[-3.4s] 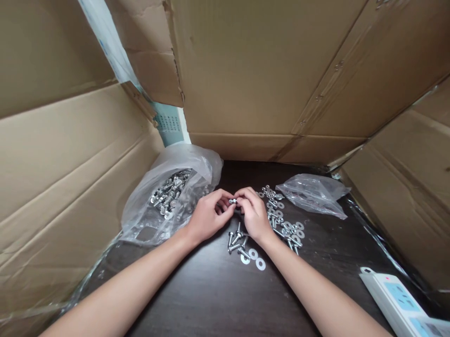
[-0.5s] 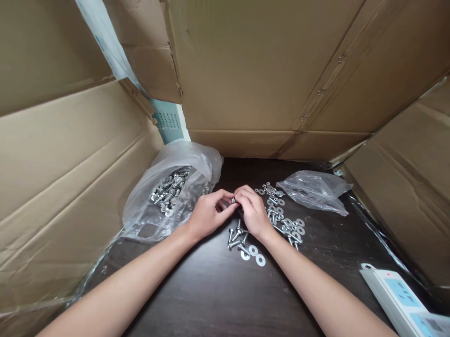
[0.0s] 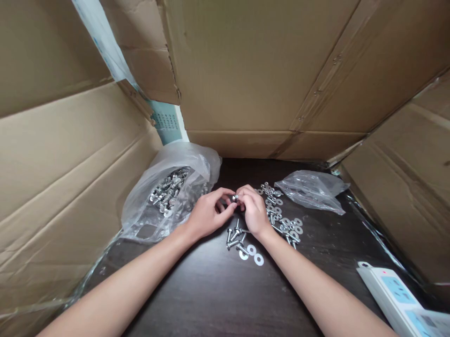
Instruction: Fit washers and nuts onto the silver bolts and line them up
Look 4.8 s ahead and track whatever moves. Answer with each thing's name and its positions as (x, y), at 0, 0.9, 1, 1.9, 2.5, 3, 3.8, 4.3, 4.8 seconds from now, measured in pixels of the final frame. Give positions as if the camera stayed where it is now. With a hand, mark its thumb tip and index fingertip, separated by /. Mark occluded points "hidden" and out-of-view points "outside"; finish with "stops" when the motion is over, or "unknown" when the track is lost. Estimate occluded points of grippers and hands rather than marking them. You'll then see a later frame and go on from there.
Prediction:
left hand: (235, 205)/(236, 197) (229, 207)/(223, 214) (229, 209)/(222, 214) (229, 208)/(221, 213) (228, 207)/(220, 212) (227, 205)/(220, 211) (225, 203)/(220, 209) (227, 204)/(222, 211) (229, 204)/(224, 211)
right hand: (240, 195)/(242, 207) (229, 195)/(229, 211) (230, 193)/(229, 212) (233, 194)/(231, 208) (233, 195)/(232, 208) (233, 195)/(230, 204) (234, 196)/(230, 199) (234, 192)/(233, 206) (235, 194)/(235, 204)

